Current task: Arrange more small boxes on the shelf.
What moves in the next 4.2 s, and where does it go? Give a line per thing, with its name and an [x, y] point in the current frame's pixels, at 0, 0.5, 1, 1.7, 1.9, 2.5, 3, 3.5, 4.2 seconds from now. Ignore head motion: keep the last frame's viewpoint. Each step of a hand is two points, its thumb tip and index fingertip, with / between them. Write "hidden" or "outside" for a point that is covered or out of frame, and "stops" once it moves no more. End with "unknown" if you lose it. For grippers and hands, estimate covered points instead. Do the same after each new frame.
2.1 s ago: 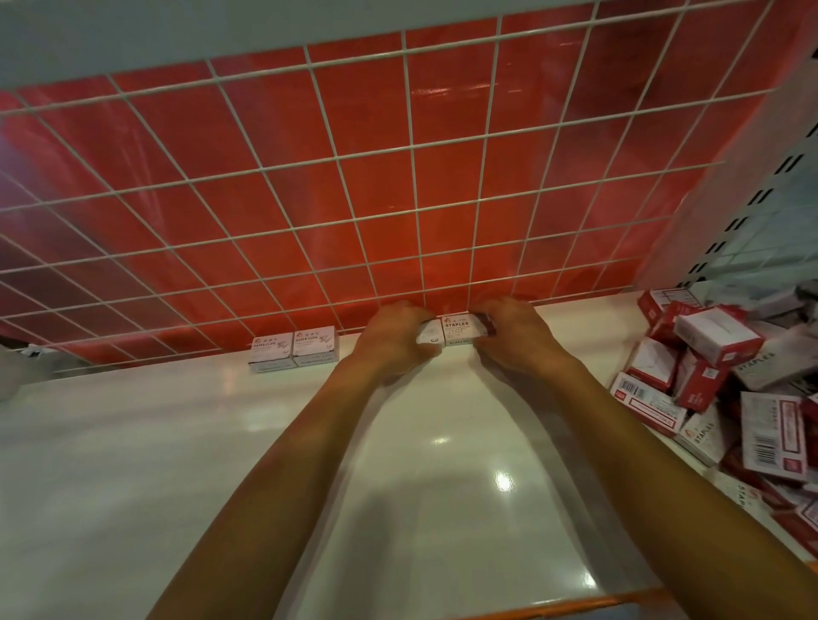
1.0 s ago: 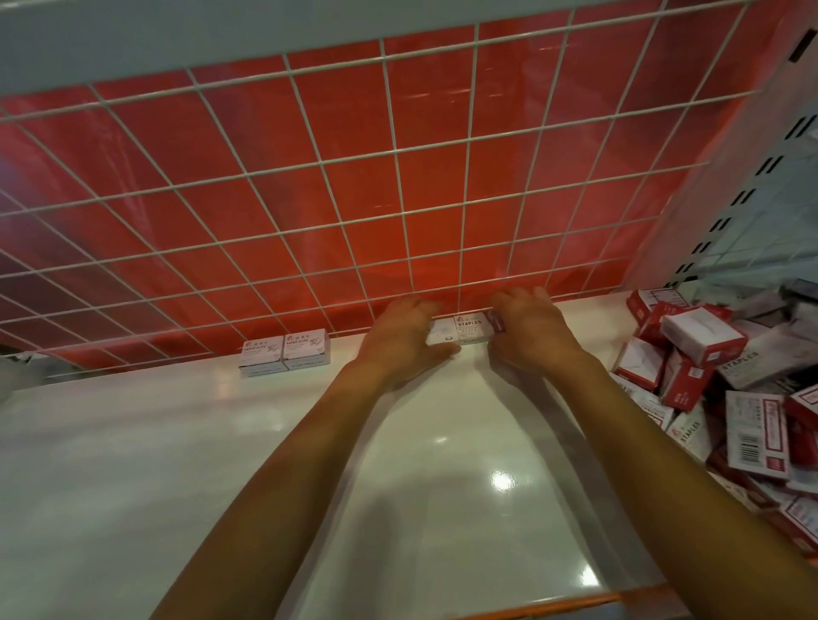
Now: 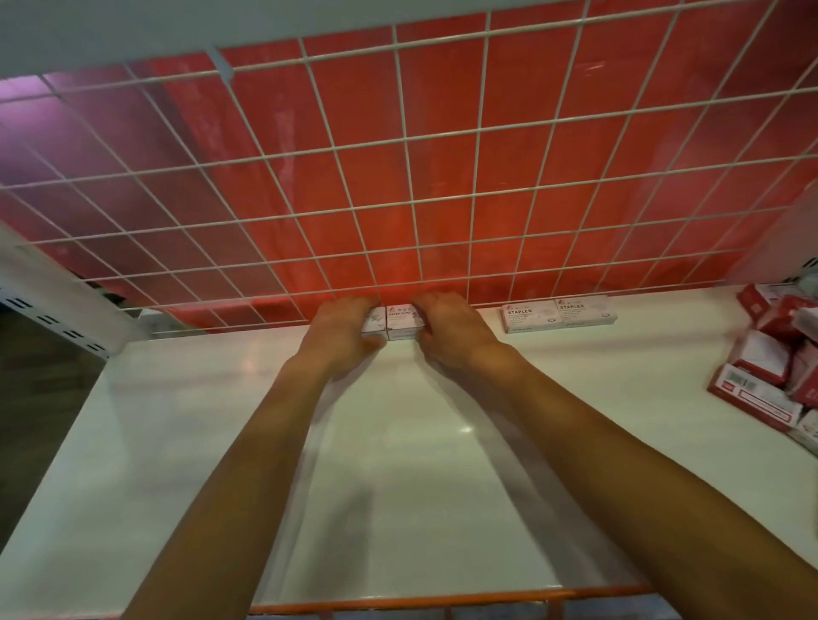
stack of small white boxes: [372, 322] [415, 322] [417, 321] [409, 321] [409, 320] [399, 326] stops
stack of small white boxes: [405, 321] [445, 321] stops
white staples box: outside outside outside outside outside outside outside [773, 462] [678, 407]
left hand: [384, 338]/[385, 311] [423, 337]/[427, 325] [429, 340]/[431, 324] [422, 340]/[424, 320] [425, 344]/[420, 313] [527, 365]/[517, 316] [679, 415]/[673, 370] outside/[814, 474] [728, 432]/[674, 408]
right hand: [423, 328]/[408, 303] [468, 336]/[451, 316] [463, 332]/[444, 316] [457, 335]/[437, 315] [459, 338]/[438, 305] [527, 372]/[520, 319] [681, 423]/[670, 374] outside/[798, 405] [760, 454]/[731, 390]

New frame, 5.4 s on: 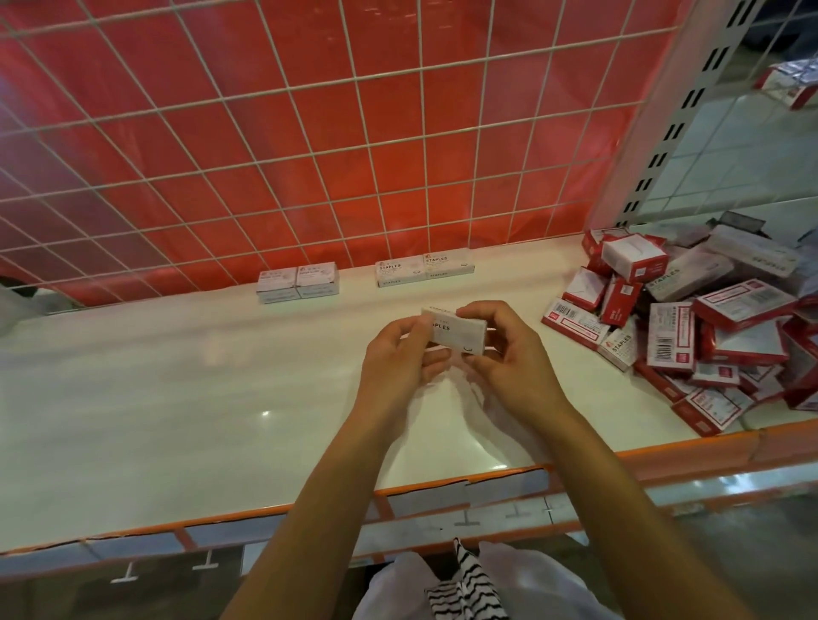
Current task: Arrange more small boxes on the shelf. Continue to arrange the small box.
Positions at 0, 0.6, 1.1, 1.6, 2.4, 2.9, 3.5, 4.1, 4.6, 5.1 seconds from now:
white staples box: [455, 331] [440, 327] [424, 322] [445, 262] [450, 283] stops
flat red and white box: [575, 323] [575, 323] [575, 323] [575, 323] [575, 323] [575, 323] [575, 323] [575, 323] [594, 327] [556, 335]
left hand: [425, 312]/[434, 319] [425, 348]/[416, 306] [415, 338]/[403, 294] [401, 308]/[393, 273] [417, 291]/[408, 267] [437, 292]/[431, 287] [433, 290]/[432, 276] [459, 311]/[449, 286] [505, 332]/[500, 302] [480, 350]/[472, 314]
right hand: [461, 360]/[454, 318] [448, 347]/[464, 281] [434, 341]/[433, 294] [461, 272]/[460, 267] [465, 292]/[458, 260] [466, 292]/[471, 272] [463, 293]/[472, 274] [477, 312]/[482, 280] [538, 352]/[533, 314] [502, 375]/[494, 328]

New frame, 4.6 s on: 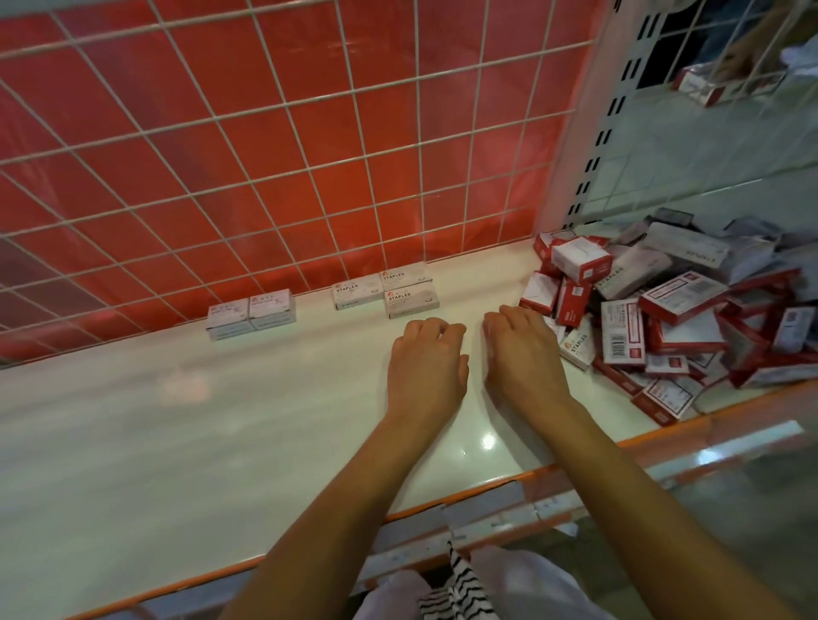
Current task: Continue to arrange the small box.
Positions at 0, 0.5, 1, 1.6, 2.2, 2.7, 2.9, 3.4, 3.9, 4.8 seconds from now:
flat red and white box: [552, 329] [517, 341] [480, 354] [469, 360] [402, 378] [277, 407] [243, 424] [178, 424] [140, 388] [159, 335]
left hand: [467, 343]/[460, 313] [444, 364]/[433, 328] [467, 365]/[461, 331] [431, 362]/[440, 338] [395, 389]/[377, 359] [297, 423]/[270, 380] [255, 438]/[239, 392] [182, 440]/[176, 399] [133, 403]/[133, 368] [162, 348]/[166, 321]
right hand: [502, 359]/[493, 321] [469, 386]/[456, 340] [506, 375]/[499, 327] [495, 341]/[473, 347] [421, 389]/[422, 380] [294, 444]/[287, 411] [262, 446]/[267, 382] [202, 419]/[199, 390] [174, 411]/[182, 396] [185, 424]/[201, 392]

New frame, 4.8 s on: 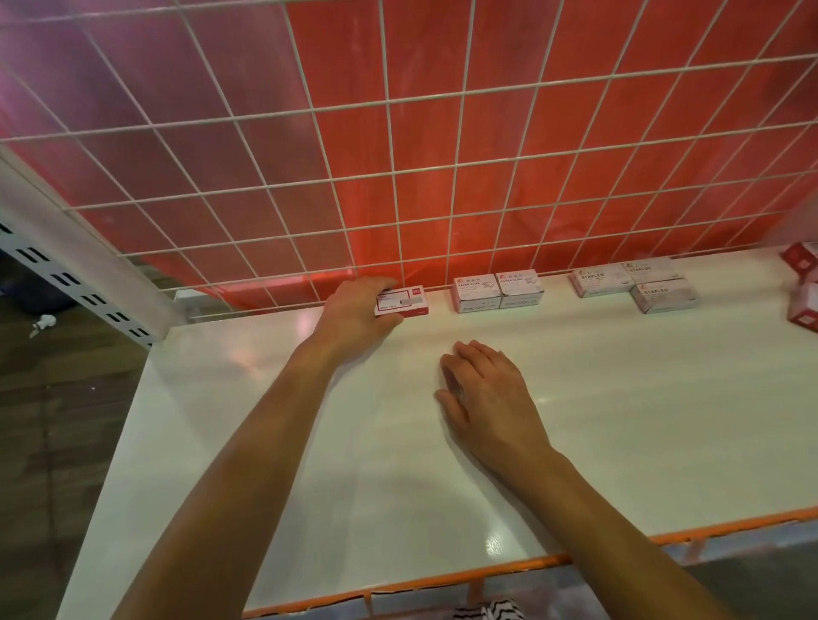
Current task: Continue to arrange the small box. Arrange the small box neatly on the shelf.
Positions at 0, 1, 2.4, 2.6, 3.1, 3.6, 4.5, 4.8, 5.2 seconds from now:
thick red and white box: outside outside outside outside outside outside [767, 342] [704, 342] [614, 356]
left hand: [404, 316]/[403, 288] [409, 322]/[401, 280] outside/[802, 338] outside outside outside [752, 350]/[733, 352] [741, 362]/[690, 325] [628, 378]/[598, 331]
right hand: [441, 397]/[449, 366] [447, 389]/[453, 357] outside outside outside outside [766, 363]/[779, 323] [707, 384]/[717, 337] [651, 374]/[654, 326]

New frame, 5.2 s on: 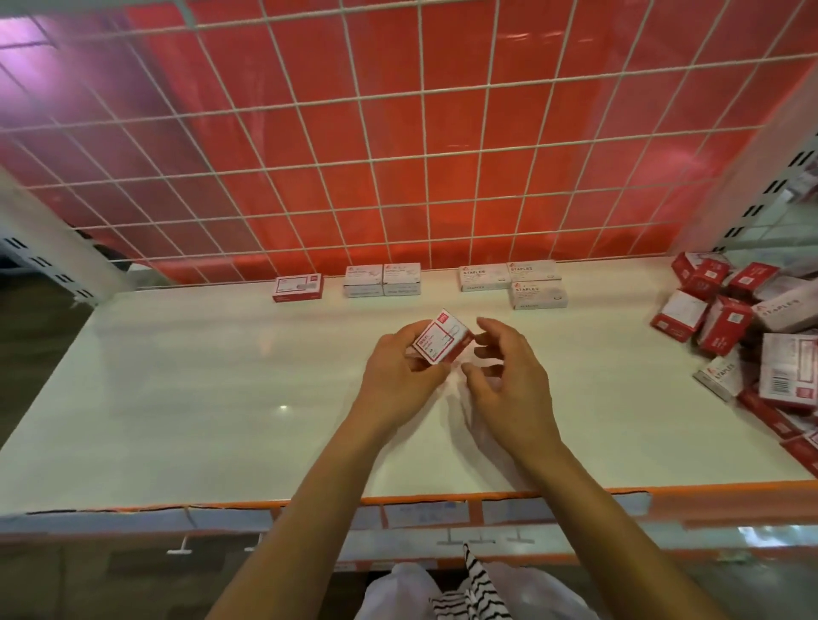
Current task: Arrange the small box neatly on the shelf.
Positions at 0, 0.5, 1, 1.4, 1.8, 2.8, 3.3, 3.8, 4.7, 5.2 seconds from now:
thick red and white box: [442, 339] [341, 351] [227, 327] [199, 302] [192, 294] stops
left hand: [450, 358]/[436, 316] [349, 365]/[343, 323] [228, 338]/[224, 304] [200, 311]/[207, 297] [189, 305]/[199, 285] [187, 308]/[196, 279] [239, 323]/[235, 286] [351, 339]/[350, 293] [620, 365]/[627, 326] [760, 384]/[761, 344]
right hand: [466, 356]/[475, 314] [352, 365]/[355, 336] [281, 370]/[282, 352] [256, 362]/[259, 346] [258, 360]/[259, 346] [257, 362]/[258, 346] [275, 354]/[280, 339] [351, 353]/[363, 320] [632, 382]/[626, 351] [775, 394]/[787, 374]

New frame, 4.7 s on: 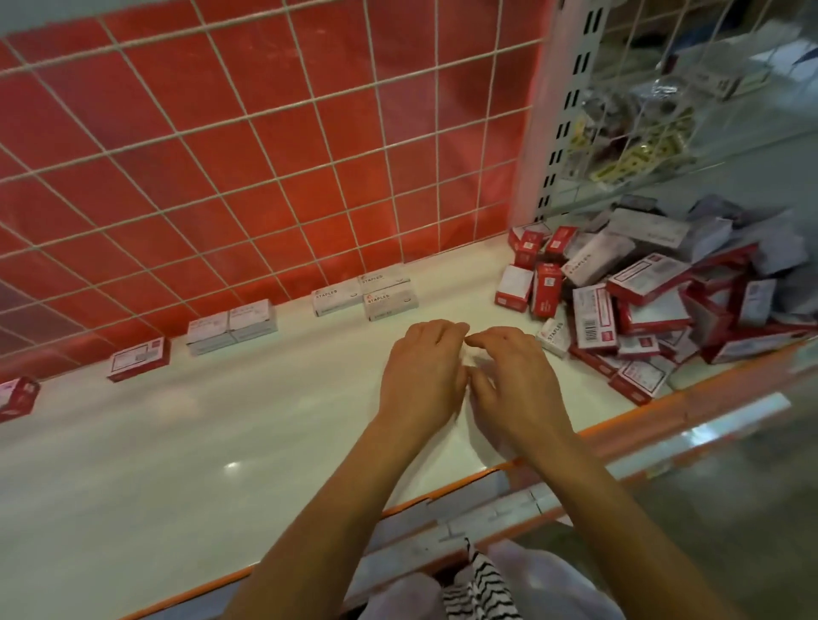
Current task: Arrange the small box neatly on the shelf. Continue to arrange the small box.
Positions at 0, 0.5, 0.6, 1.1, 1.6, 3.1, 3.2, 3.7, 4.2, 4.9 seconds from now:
flat red and white box: [594, 317] [597, 313] [596, 314] [564, 322] [469, 338] [230, 412] [212, 418] [101, 415] [83, 377] [101, 368]
left hand: [464, 353]/[465, 313] [574, 338]/[571, 301] [578, 332]/[580, 298] [574, 329]/[557, 308] [435, 316]/[454, 325] [251, 426]/[230, 381] [237, 427]/[221, 381] [121, 428]/[107, 385] [91, 387]/[88, 360] [122, 376]/[130, 350]
right hand: [476, 366]/[467, 337] [586, 344]/[591, 323] [590, 347]/[596, 325] [587, 344]/[574, 311] [491, 343]/[487, 309] [245, 421]/[243, 379] [229, 428]/[224, 387] [161, 433]/[155, 408] [126, 413]/[123, 389] [129, 391]/[140, 367]

